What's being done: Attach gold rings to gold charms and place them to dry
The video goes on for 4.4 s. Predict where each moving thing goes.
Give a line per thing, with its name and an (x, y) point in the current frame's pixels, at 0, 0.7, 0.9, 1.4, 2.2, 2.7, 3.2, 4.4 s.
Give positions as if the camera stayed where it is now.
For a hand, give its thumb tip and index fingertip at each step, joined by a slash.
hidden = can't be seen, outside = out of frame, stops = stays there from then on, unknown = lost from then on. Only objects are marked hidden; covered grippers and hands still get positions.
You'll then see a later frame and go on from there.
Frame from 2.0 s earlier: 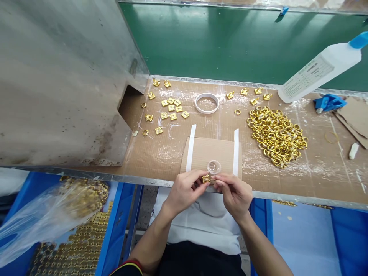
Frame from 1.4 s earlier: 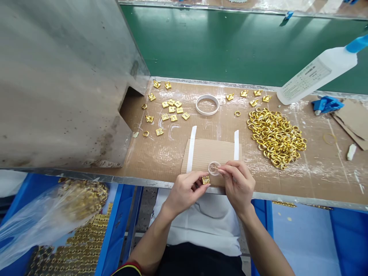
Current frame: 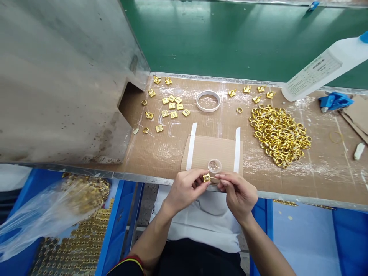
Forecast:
thin glue applicator stick: (215, 178) (214, 178) (214, 178) (214, 179) (218, 166) (221, 173) (215, 177) (215, 178)
right hand: (223, 179)/(218, 179) (221, 179)/(214, 178) (221, 179)/(214, 179) (221, 179)/(213, 179) (221, 163)/(214, 165) (232, 171)/(228, 172) (222, 177)/(217, 177) (220, 177)/(214, 178)

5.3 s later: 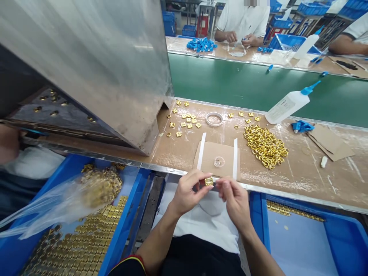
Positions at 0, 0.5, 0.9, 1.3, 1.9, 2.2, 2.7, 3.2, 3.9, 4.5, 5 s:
square gold charm: (209, 182) (209, 213) (206, 234) (207, 222) (175, 187) (134, 200) (106, 217) (96, 210) (177, 191) (194, 189) (198, 190)
gold ring: hidden hidden hidden hidden hidden hidden hidden hidden (195, 191) (211, 190) (207, 189)
left hand: (212, 185)/(213, 177) (214, 231)/(215, 206) (206, 254)/(210, 229) (206, 237)/(208, 214) (174, 192)/(175, 185) (128, 204)/(139, 196) (100, 223)/(114, 212) (85, 217)/(101, 205) (173, 194)/(180, 187) (191, 192)/(196, 184) (196, 193)/(201, 185)
right hand: (224, 178)/(217, 183) (213, 213)/(215, 224) (213, 235)/(211, 241) (213, 222)/(211, 233) (192, 187)/(192, 199) (131, 187)/(133, 191) (101, 129)/(107, 123) unknown

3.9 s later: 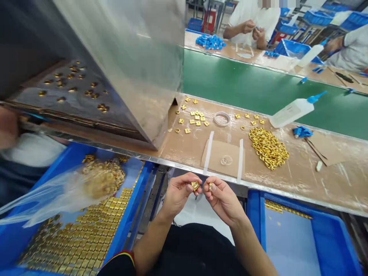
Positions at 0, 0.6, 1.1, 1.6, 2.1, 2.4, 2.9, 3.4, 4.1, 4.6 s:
square gold charm: (195, 186) (210, 185) (213, 186) (213, 187) (213, 188) (213, 187) (215, 186) (215, 187) (208, 188) (206, 185)
gold ring: (210, 186) (225, 186) (222, 185) (224, 185) (224, 184) (223, 185) (219, 186) (216, 186) (211, 187) (208, 184)
left hand: (192, 187)/(197, 182) (208, 187)/(210, 180) (212, 189)/(215, 182) (211, 186)/(214, 183) (212, 183)/(216, 183) (216, 191)/(216, 181) (218, 191)/(218, 181) (217, 190)/(218, 182) (208, 187)/(209, 184) (208, 183)/(207, 188)
right hand: (209, 185)/(205, 184) (223, 184)/(218, 184) (224, 183)/(220, 181) (225, 185)/(223, 183) (224, 184)/(223, 182) (224, 184)/(222, 183) (219, 186)/(217, 184) (217, 186)/(214, 189) (212, 187)/(208, 188) (210, 185)/(206, 181)

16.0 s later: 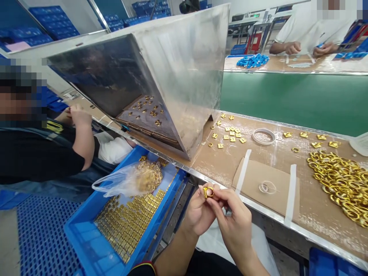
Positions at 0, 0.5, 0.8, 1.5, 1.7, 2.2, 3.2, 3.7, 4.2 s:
square gold charm: (206, 192) (206, 191) (207, 189) (207, 192) (206, 194) (206, 197) (208, 221) (209, 223) (201, 197)
gold ring: (210, 192) (210, 190) (211, 189) (211, 192) (210, 194) (211, 197) (212, 214) (213, 216) (205, 196)
left hand: (206, 182)/(211, 197) (206, 183)/(210, 196) (206, 182)/(212, 191) (211, 187)/(211, 196) (210, 188)/(208, 197) (208, 189)/(209, 203) (211, 227)/(212, 221) (211, 228)/(213, 225) (200, 189)/(201, 201)
right hand: (213, 196)/(212, 195) (212, 194)/(210, 193) (213, 194)/(212, 191) (213, 198)/(211, 197) (212, 198)/(210, 197) (214, 202)/(212, 201) (215, 222)/(212, 223) (215, 224)/(210, 219) (205, 218)/(201, 201)

